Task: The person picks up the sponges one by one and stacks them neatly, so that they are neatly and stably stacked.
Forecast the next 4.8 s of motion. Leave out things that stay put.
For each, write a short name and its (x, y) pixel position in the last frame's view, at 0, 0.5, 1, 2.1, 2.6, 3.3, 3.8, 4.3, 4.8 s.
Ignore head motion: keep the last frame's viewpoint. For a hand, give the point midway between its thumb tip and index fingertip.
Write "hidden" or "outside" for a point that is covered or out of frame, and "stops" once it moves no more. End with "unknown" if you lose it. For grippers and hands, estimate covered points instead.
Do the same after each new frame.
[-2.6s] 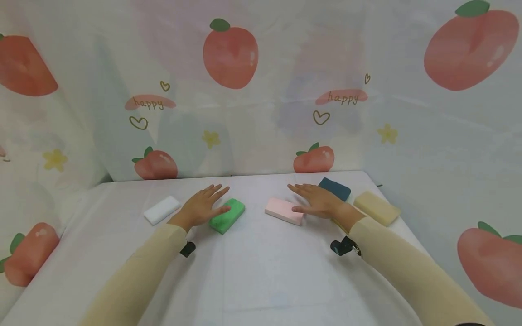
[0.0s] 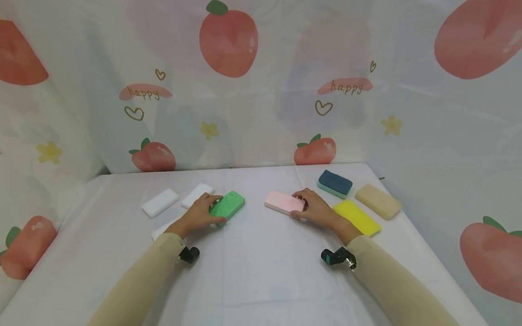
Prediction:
green sponge: (228, 206) (233, 208) (238, 211) (253, 218) stops
left hand: (235, 208) (239, 208) (245, 211) (260, 218) (260, 216) (256, 216) stops

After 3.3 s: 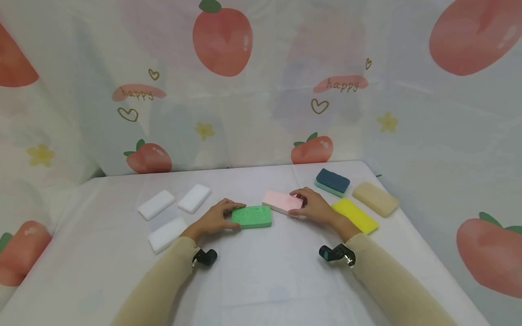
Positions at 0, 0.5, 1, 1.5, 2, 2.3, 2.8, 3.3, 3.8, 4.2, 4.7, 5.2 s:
pink sponge: (282, 202) (282, 202) (283, 199) (272, 200) (265, 202) (264, 203) (259, 206) (253, 209) stops
right hand: (298, 203) (298, 204) (299, 200) (289, 200) (282, 202) (280, 203) (276, 205) (271, 207) stops

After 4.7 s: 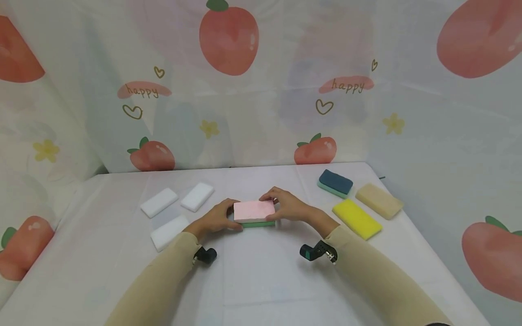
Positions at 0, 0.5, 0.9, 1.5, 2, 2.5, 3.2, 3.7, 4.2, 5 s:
right hand: (271, 210) (271, 209) (271, 209) (294, 205) (347, 202) (371, 218) (369, 223) (369, 222) (369, 222) (365, 221)

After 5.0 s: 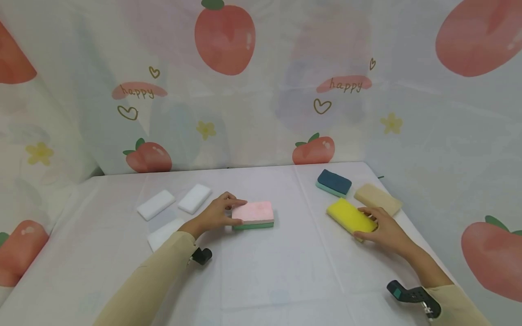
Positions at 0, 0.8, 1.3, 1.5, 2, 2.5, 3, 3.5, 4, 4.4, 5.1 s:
yellow sponge: (352, 218) (341, 213) (331, 207) (325, 204) (314, 200) (306, 195) (298, 193) (292, 191) (285, 190) (277, 192) (265, 196)
right hand: (364, 221) (354, 215) (344, 210) (338, 207) (330, 203) (322, 199) (314, 195) (309, 193) (303, 193) (296, 194) (283, 197)

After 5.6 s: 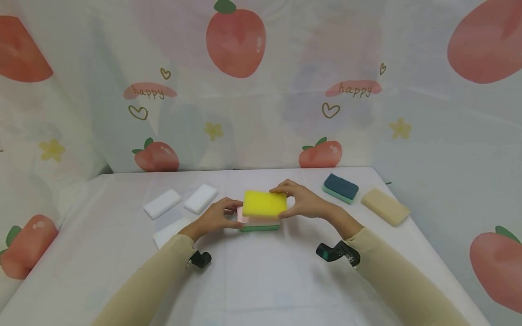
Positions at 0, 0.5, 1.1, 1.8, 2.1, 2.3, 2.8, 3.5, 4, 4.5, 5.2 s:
right hand: (282, 204) (276, 207) (275, 208) (275, 209) (275, 209) (275, 209) (275, 209) (276, 209) (282, 208) (306, 199) (362, 185)

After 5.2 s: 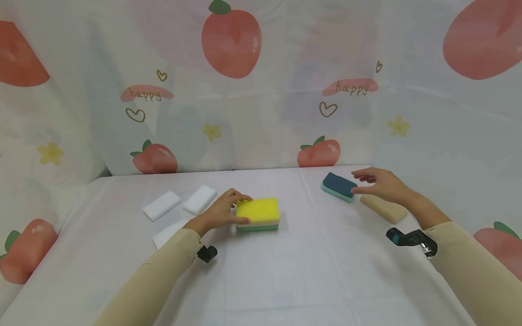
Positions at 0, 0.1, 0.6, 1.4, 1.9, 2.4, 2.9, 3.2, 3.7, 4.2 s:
beige sponge: (385, 208) (385, 208) (385, 208) (383, 204) (383, 205) (383, 204) (384, 203) (385, 200) (387, 194) (388, 188)
right hand: (360, 183) (368, 183) (392, 193) (395, 204) (395, 203) unknown

